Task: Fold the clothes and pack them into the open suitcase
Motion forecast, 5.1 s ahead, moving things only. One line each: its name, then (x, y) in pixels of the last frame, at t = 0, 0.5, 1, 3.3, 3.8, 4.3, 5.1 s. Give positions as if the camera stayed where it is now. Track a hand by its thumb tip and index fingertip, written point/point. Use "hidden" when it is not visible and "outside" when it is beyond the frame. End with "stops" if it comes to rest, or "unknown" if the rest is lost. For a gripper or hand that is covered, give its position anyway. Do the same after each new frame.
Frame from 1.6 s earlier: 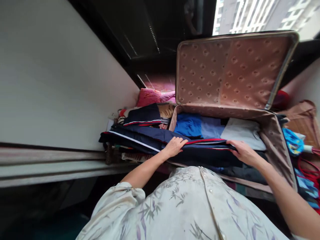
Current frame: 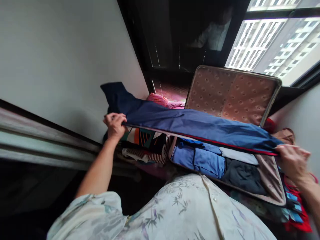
navy track pants with red and white stripes: (187, 125) (181, 142) (179, 142) hidden hidden (172, 141) (166, 142)
right hand: (271, 154)/(267, 155) (230, 165)/(226, 163) (202, 161)/(197, 157) unknown

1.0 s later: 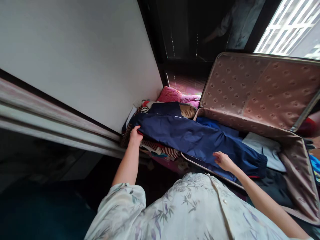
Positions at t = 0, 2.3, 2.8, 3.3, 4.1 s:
navy track pants with red and white stripes: (193, 139) hidden hidden (185, 137) (179, 137)

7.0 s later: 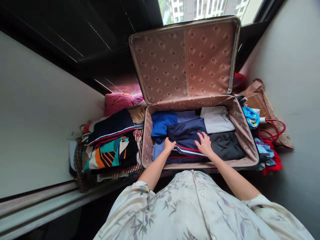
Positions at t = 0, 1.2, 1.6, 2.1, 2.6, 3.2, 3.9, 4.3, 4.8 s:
navy track pants with red and white stripes: (187, 138) (214, 118) (211, 120) (211, 120) (184, 120) stops
navy shorts with red and white stripes: (112, 127) (112, 127) (112, 127) (112, 127) (112, 127) (112, 127) (112, 127) (110, 128) (105, 118)
left hand: (175, 142)/(170, 138) (200, 124)/(195, 117) (196, 127)/(191, 118) (201, 126)/(198, 121) (173, 124)/(171, 121) (182, 126)/(182, 117) (181, 126)/(180, 117) (123, 135)/(118, 129) (95, 126)/(100, 123)
right hand: (196, 141)/(197, 134) (221, 126)/(221, 115) (213, 119)/(214, 111) (213, 119)/(213, 113) (191, 125)/(189, 118) (185, 123)/(184, 116) (185, 133)/(185, 128) (188, 150)/(190, 143) (166, 155)/(170, 149)

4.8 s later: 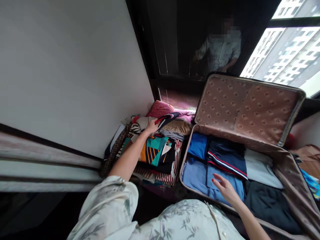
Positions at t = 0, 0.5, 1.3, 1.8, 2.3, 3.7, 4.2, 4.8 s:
navy shorts with red and white stripes: (166, 119) (198, 166) (264, 192) (266, 190) (264, 193) stops
folded white garment: (143, 122) (143, 122) (143, 122) (143, 122) (143, 122) hidden hidden (161, 123)
left hand: (159, 122)/(161, 122) (202, 198)/(209, 187) (240, 197)/(246, 186) (250, 210)/(257, 193) (251, 205)/(252, 193) unknown
right hand: (212, 179)/(211, 175) (211, 172)/(212, 166) (280, 200)/(274, 189) (268, 216)/(262, 193) (269, 215)/(259, 193) (236, 195)/(240, 189) (238, 199)/(239, 197) (228, 182)/(231, 176)

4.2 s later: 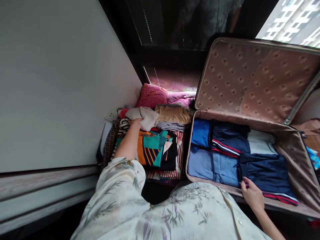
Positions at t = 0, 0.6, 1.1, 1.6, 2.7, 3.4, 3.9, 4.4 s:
folded white garment: hidden (157, 113) (206, 158) (201, 163) (203, 163) (240, 164) (265, 142) (262, 140)
right hand: (243, 182)/(243, 178) (237, 173)/(238, 163) (235, 175)/(220, 158) (219, 171)/(214, 164) unknown

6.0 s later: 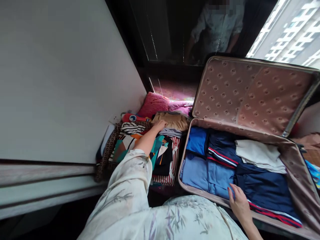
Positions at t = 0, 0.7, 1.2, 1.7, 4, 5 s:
folded tan shorts: (170, 121) (172, 121) (174, 112) hidden (214, 177) (209, 174)
left hand: (165, 126)/(167, 126) (167, 125)/(170, 123) (164, 112)/(167, 111) unknown
right hand: (228, 190)/(227, 185) (231, 192)/(229, 188) (231, 191)/(228, 187) (225, 180)/(222, 177) (223, 171)/(217, 164) (225, 182)/(231, 175)

